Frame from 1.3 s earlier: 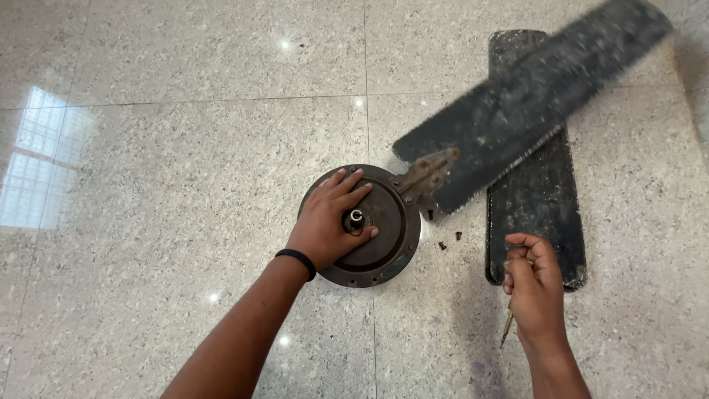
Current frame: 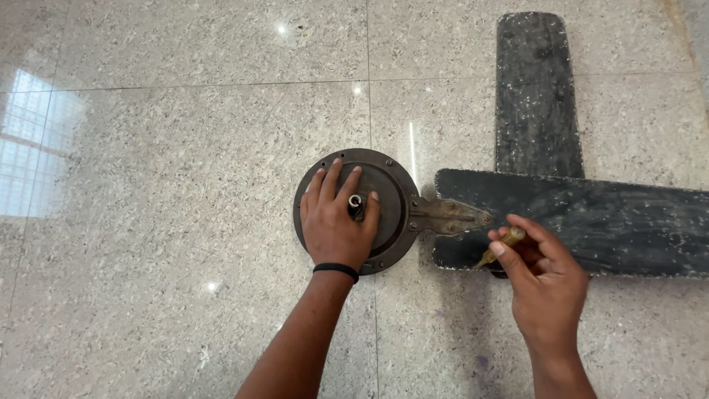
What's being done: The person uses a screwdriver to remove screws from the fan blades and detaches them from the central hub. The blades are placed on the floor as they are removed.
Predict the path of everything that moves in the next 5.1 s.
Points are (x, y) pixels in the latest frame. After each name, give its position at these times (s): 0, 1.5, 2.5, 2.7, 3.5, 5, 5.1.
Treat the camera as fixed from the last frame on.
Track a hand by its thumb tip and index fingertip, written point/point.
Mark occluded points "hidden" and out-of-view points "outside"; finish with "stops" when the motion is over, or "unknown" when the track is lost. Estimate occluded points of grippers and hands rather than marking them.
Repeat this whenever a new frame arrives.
yellow-handled screwdriver: (495, 250) (441, 225) hidden hidden (430, 223) stops
right hand: (498, 245)/(510, 218) (437, 238)/(447, 234) (423, 222)/(437, 226) (445, 227)/(449, 233) (410, 220)/(425, 199) (437, 225)/(441, 215) (436, 220)/(439, 210)

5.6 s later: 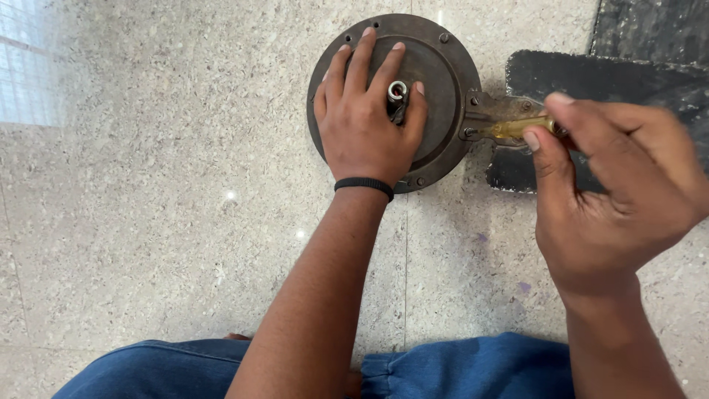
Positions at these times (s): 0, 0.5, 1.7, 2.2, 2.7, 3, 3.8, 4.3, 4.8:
yellow-handled screwdriver: (513, 130) (492, 133) (496, 129) (497, 128) (497, 128) (498, 126) (496, 137) (503, 130) (503, 141)
right hand: (541, 130)/(550, 107) (505, 138)/(516, 120) (525, 141)/(523, 108) (525, 137)/(528, 103) (517, 142)/(532, 108) (519, 135)/(530, 110) (514, 134)/(535, 110) (524, 127)/(527, 100) (517, 153)/(531, 143)

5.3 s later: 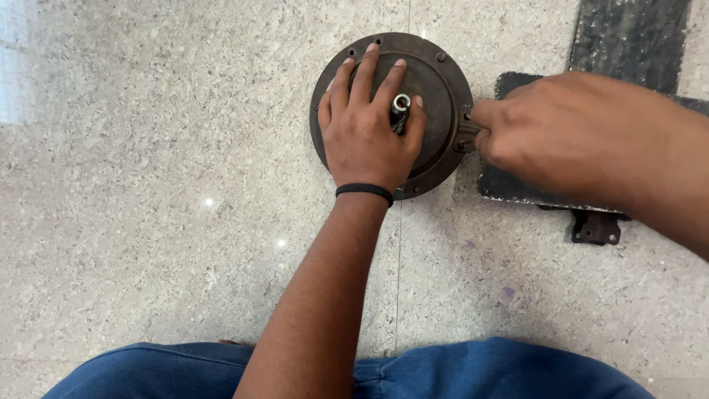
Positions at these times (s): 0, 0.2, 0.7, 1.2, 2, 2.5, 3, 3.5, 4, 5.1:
right hand: (522, 143)/(513, 142) (516, 150)/(518, 138) (516, 147)/(519, 144) (516, 166)/(526, 162) (514, 153)/(525, 151) (519, 152)/(533, 146) (516, 166)/(523, 159) (513, 162)/(542, 160) (523, 150)/(520, 137) (522, 157)/(519, 146)

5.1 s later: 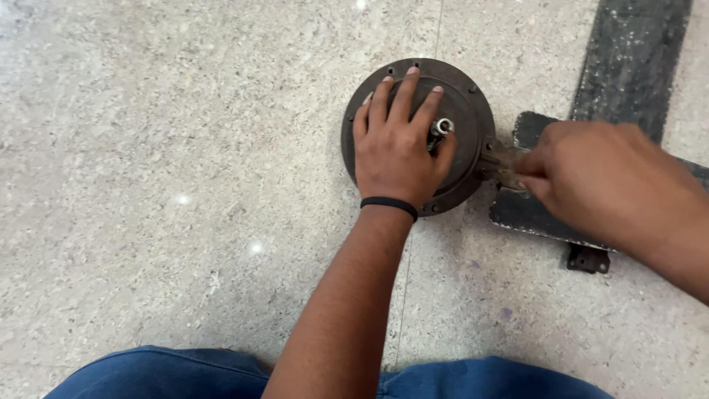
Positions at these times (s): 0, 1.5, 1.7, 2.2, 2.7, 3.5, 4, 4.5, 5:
yellow-handled screwdriver: (510, 177) (539, 191) (537, 190) (532, 185) (527, 183) (496, 179) (532, 177) (523, 172) (528, 180)
right hand: (537, 183)/(532, 173) (541, 196)/(550, 184) (531, 192)/(540, 183) (524, 196)/(534, 182) (520, 188)/(544, 179) (535, 200)/(529, 179) (537, 180)/(565, 137) (531, 175)/(553, 157) (520, 172)/(547, 167)

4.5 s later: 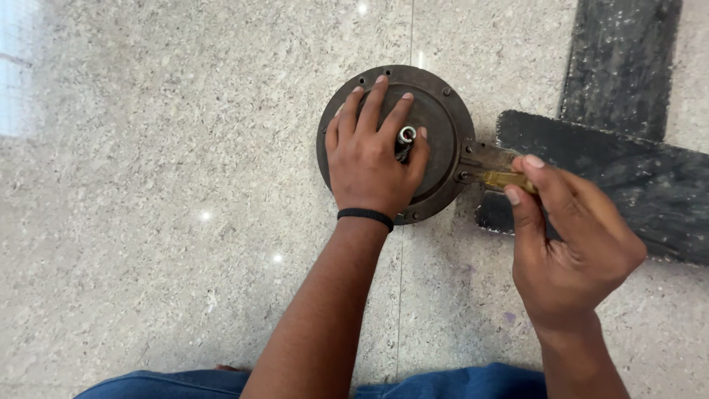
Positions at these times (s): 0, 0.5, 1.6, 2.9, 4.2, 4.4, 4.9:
yellow-handled screwdriver: (502, 180) (510, 187) (516, 195) hidden (508, 189) (512, 184) (498, 182)
right hand: (513, 181)/(532, 162) (501, 179)/(530, 172) (511, 198)/(526, 187) (519, 192)/(520, 191) (519, 189)/(552, 159) (525, 180)/(547, 151) (504, 184)/(523, 153)

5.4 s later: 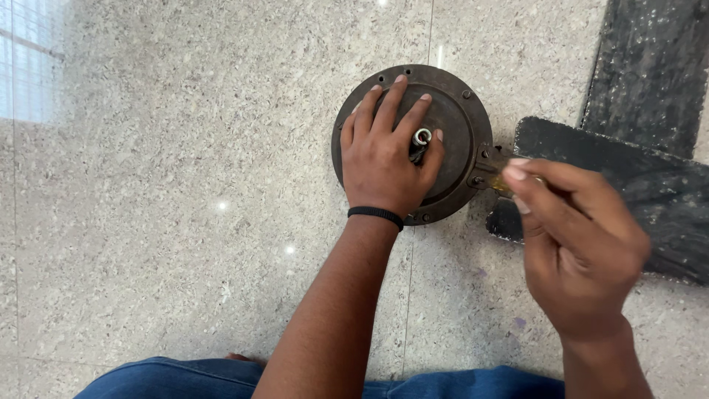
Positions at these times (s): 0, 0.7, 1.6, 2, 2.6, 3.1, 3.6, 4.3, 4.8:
yellow-handled screwdriver: (505, 183) (522, 180) (519, 187) (522, 184) (516, 183) (522, 183) (524, 176) (516, 179) (521, 173)
right hand: (516, 192)/(515, 171) (546, 182)/(551, 161) (522, 183)/(549, 158) (535, 174)/(550, 157) (523, 184)/(537, 157) (536, 178)/(558, 151) (549, 171)/(561, 154) (535, 181)/(551, 162) (534, 174)/(550, 154)

